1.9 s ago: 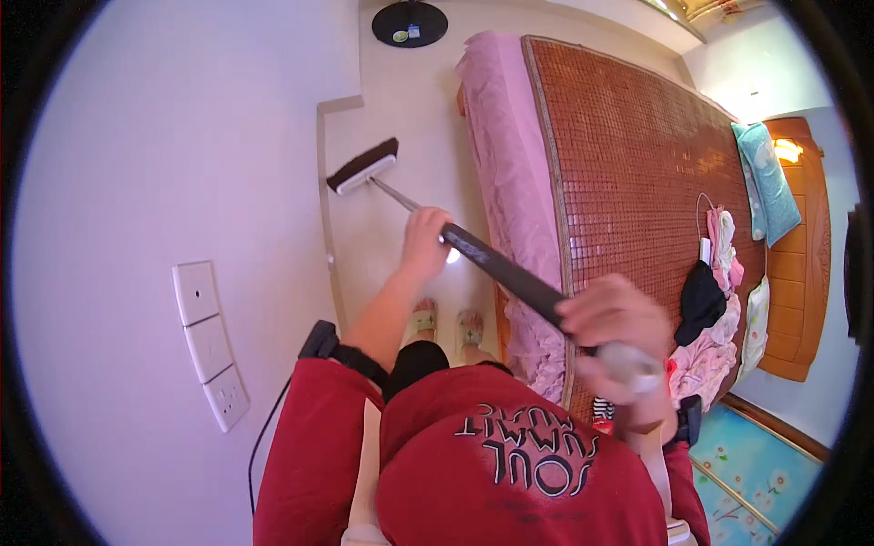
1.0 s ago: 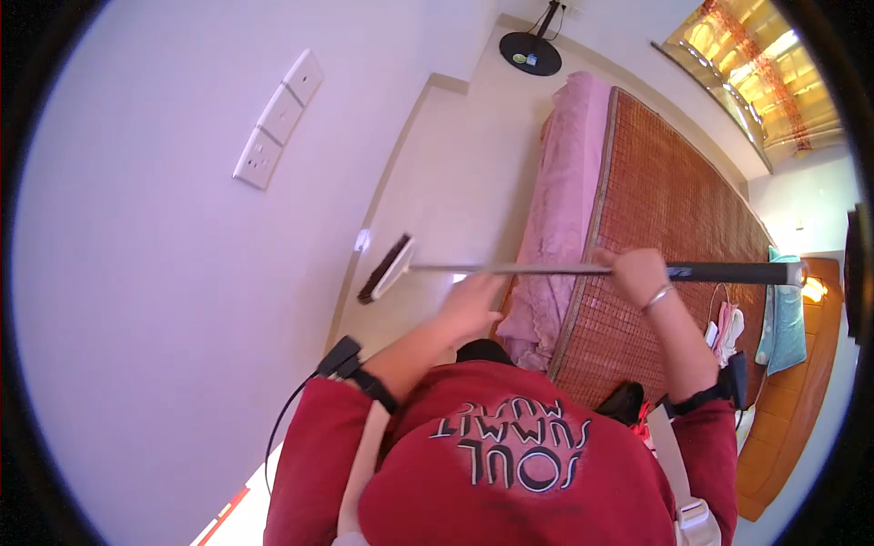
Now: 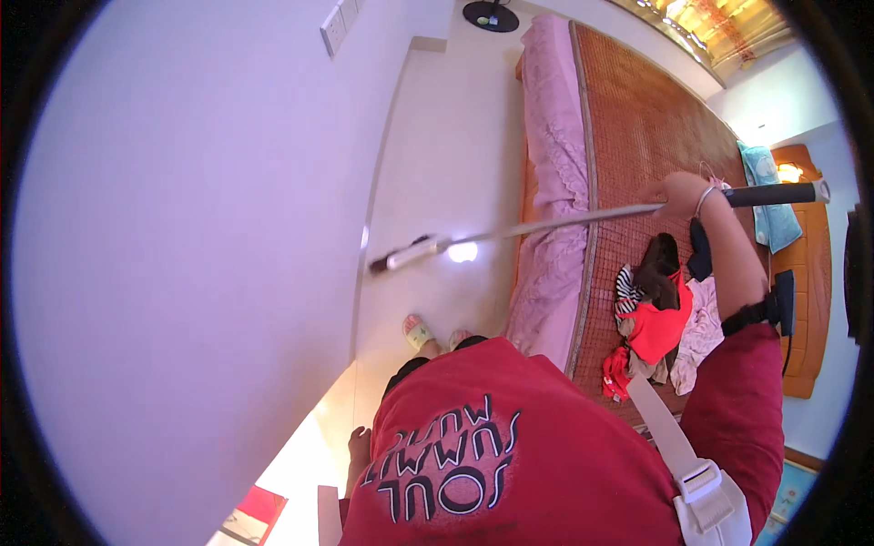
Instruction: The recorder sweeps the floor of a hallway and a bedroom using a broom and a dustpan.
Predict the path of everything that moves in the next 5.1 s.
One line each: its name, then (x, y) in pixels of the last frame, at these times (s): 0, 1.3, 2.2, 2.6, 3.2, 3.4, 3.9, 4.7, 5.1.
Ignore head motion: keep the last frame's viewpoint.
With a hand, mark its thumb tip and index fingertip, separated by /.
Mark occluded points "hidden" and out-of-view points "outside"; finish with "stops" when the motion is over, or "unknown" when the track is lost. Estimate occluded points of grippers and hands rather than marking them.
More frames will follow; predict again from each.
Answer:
long-handled broom with dark bristles: (539, 227) (511, 370) (434, 417) (382, 458) (404, 464) (404, 458) outside (294, 503) (298, 525)
long-handled metal dustpan: hidden (262, 393) (262, 393) (262, 391) (265, 392) (268, 397) (290, 406) (258, 386) (266, 389)
left hand: (371, 431)/(363, 427) (357, 508)/(353, 503) (213, 447)/(203, 440) (196, 417)/(180, 402) (210, 431)/(208, 418) (209, 435)/(208, 425) (209, 429)/(211, 423) (203, 409)/(203, 407) (218, 411)/(218, 407)
right hand: (659, 220)/(651, 200) (586, 387)/(587, 373) (486, 462)/(489, 452) (396, 498)/(404, 488) (394, 502)/(405, 488) (390, 496)/(406, 483) outside (284, 530)/(292, 523) outside

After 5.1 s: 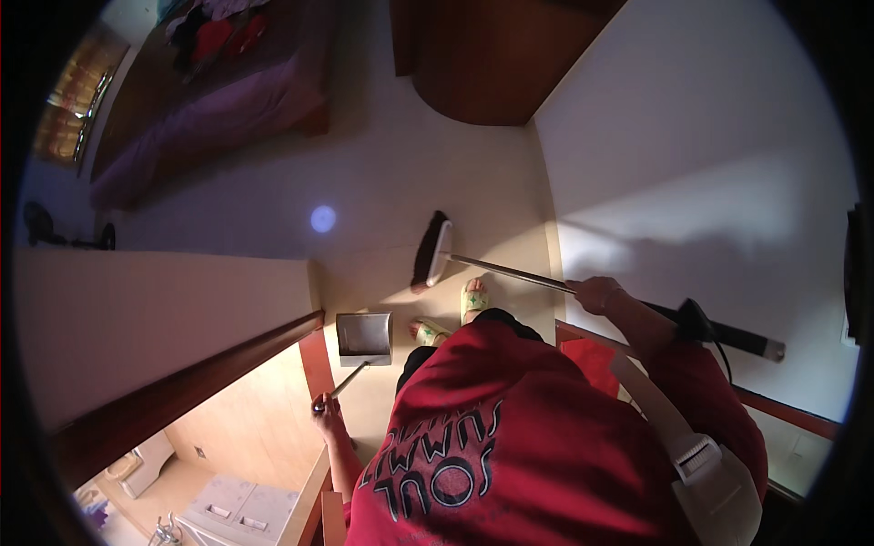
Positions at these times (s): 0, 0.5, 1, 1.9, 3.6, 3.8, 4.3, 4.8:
long-handled broom with dark bristles: (512, 273) (514, 238) (543, 286) (522, 319) (436, 406) (440, 440) (523, 456) (475, 412)
long-handled metal dustpan: (363, 341) (379, 297) (393, 283) (410, 283) (378, 315) (377, 315) (395, 314) (401, 308)
left hand: (325, 394)/(324, 395) (313, 345)/(314, 346) (358, 263)/(354, 267) (385, 291)/(378, 289) (322, 367)/(325, 372) (318, 371)/(322, 371) (341, 368)/(337, 369) (332, 369)/(329, 372)
right hand: (580, 296)/(572, 285) (554, 289)/(551, 272) (593, 372)/(590, 362) (569, 419)/(568, 386) (476, 478)/(480, 449) (473, 527)/(477, 503) (507, 516)/(518, 499) (509, 504)/(510, 480)

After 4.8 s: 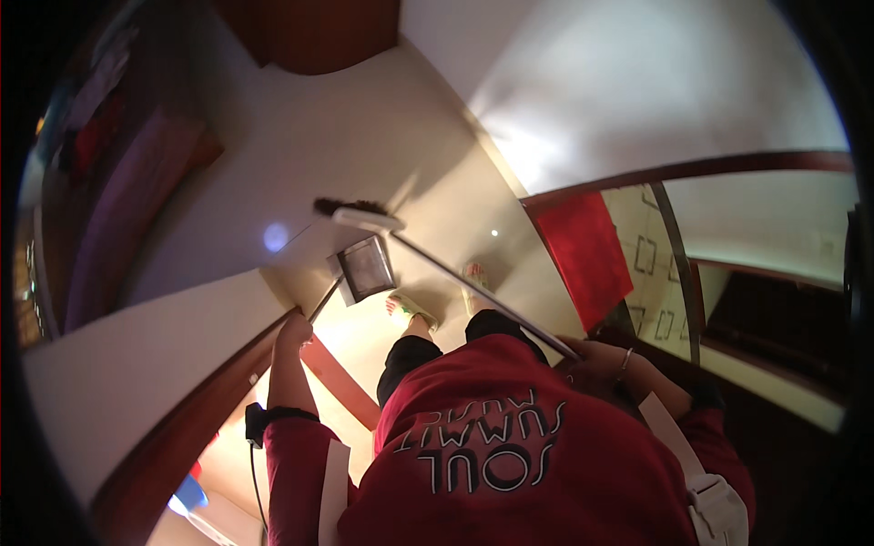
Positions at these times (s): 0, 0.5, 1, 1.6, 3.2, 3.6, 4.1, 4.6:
long-handled broom with dark bristles: (468, 287) (465, 222) (420, 273) (442, 372) (504, 219) (495, 333) (531, 355) (535, 407)
long-handled metal dustpan: (361, 270) (361, 330) (384, 390) (338, 438) (361, 198) (389, 204) (440, 279) (467, 290)
left hand: (308, 335)/(307, 341) (397, 431)/(398, 432) (443, 458)/(448, 457) (448, 476)/(445, 470) (321, 319)/(324, 323) (295, 273)/(294, 278) (344, 276)/(343, 279) (399, 265)/(400, 268)
right hand: (572, 372)/(554, 345) (555, 258)/(541, 232) (507, 270)/(486, 256) (495, 323)/(476, 331) (568, 272)/(560, 260) (521, 405)/(523, 392) (511, 423)/(520, 407) (500, 476)/(511, 461)

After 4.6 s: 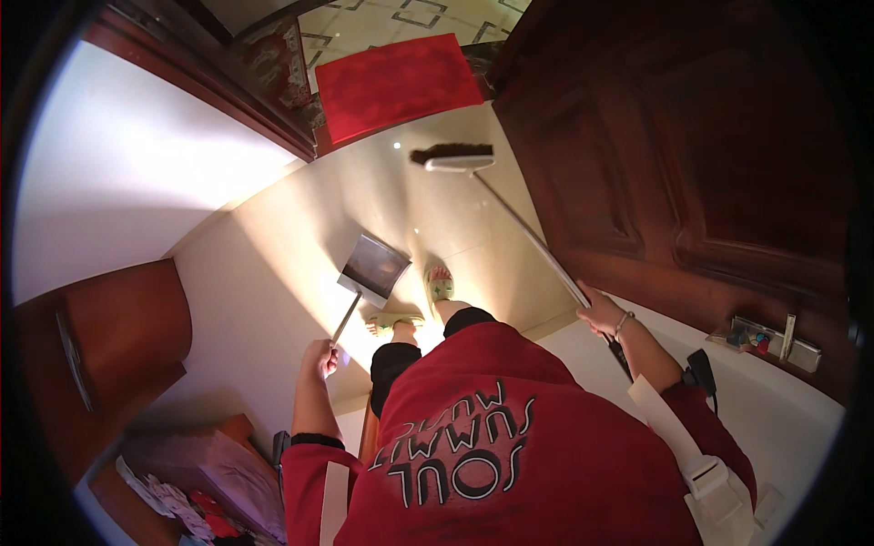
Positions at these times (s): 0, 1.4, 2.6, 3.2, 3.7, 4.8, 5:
long-handled broom with dark bristles: (527, 231) (420, 332) (492, 304) (401, 309) (477, 173) (461, 8) outside
long-handled metal dustpan: (371, 273) (350, 287) (325, 276) (335, 274) (355, 131) outside outside
left hand: (331, 346)/(333, 350) (322, 330)/(325, 334) (293, 384)/(290, 386) (299, 327)/(299, 333) (290, 229)/(290, 232) outside outside
right hand: (582, 317)/(578, 285) (504, 435)/(488, 393) (524, 402)/(521, 376) (483, 422)/(471, 395) (507, 284)/(519, 254) (490, 42)/(499, 48) (481, 16)/(490, 13)

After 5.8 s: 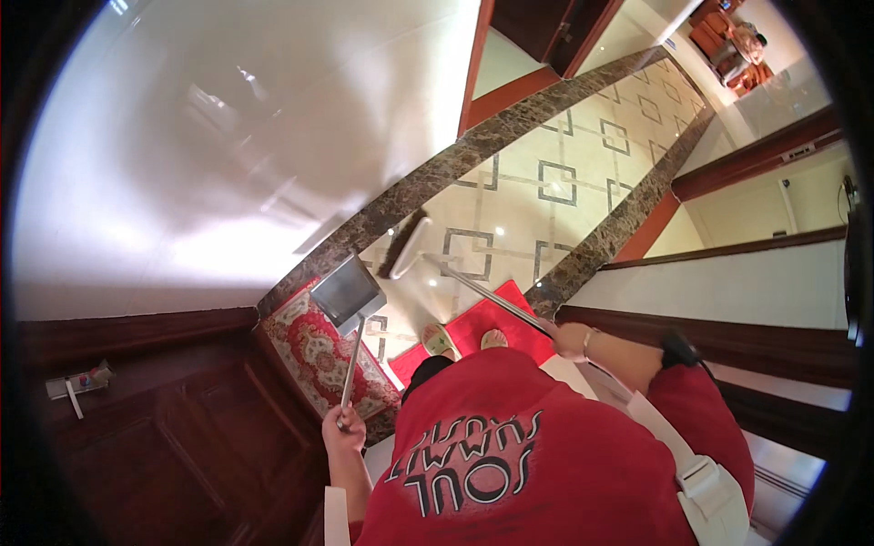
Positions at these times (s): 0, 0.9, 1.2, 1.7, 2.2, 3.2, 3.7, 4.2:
long-handled broom with dark bristles: (492, 296) (528, 188) (458, 290) (600, 199) (568, 160) (535, 304) (595, 257) (567, 238)
long-handled metal dustpan: (350, 298) (320, 329) (332, 307) (366, 262) (464, 177) (566, 109) (595, 97) (609, 91)
left hand: (339, 406)/(345, 404) (327, 425)/(331, 422) (323, 406)/(330, 403) (344, 363)/(345, 365) (401, 252)/(401, 257) (492, 101)/(489, 101) (531, 81)/(529, 82) (551, 64)/(550, 67)
right hand: (557, 344)/(545, 319) (601, 217)/(590, 201) (538, 292)/(522, 285) (646, 231)/(642, 218) (612, 184)/(602, 176) (500, 361)/(509, 362) (601, 307)/(601, 308) (542, 280)/(546, 284)

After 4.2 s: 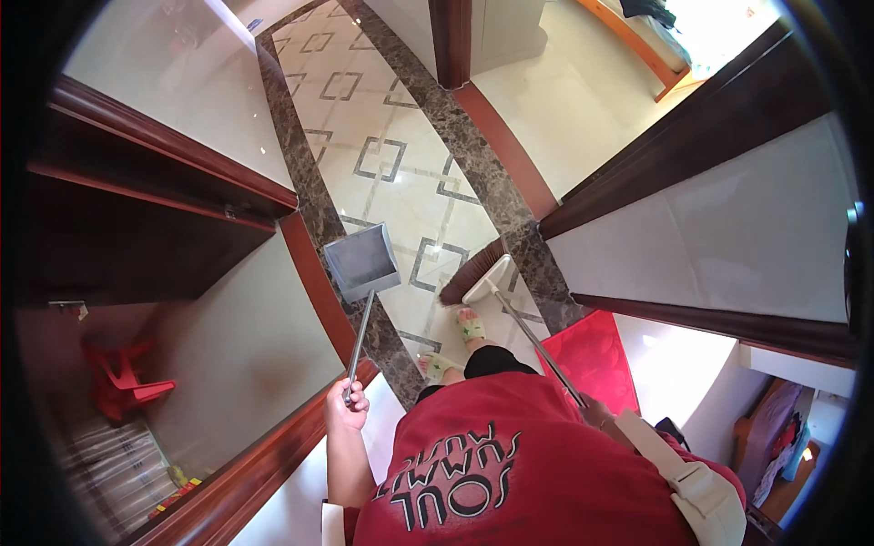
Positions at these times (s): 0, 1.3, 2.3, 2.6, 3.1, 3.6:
long-handled broom with dark bristles: (535, 341) (410, 262) (437, 150) (446, 136) (523, 142) (586, 43)
long-handled metal dustpan: (363, 266) (282, 211) (341, 128) (340, 100) (350, 89) (367, 70)
left hand: (346, 379)/(349, 380) (281, 314)/(284, 317) (275, 193)/(280, 195) (271, 157)/(277, 160) (289, 122)/(289, 126) (300, 95)/(302, 99)
right hand: (578, 405)/(578, 391) (455, 304)/(455, 293) (459, 204)/(460, 197) (476, 200)/(479, 188) (521, 189)/(522, 190) (610, 57)/(610, 59)

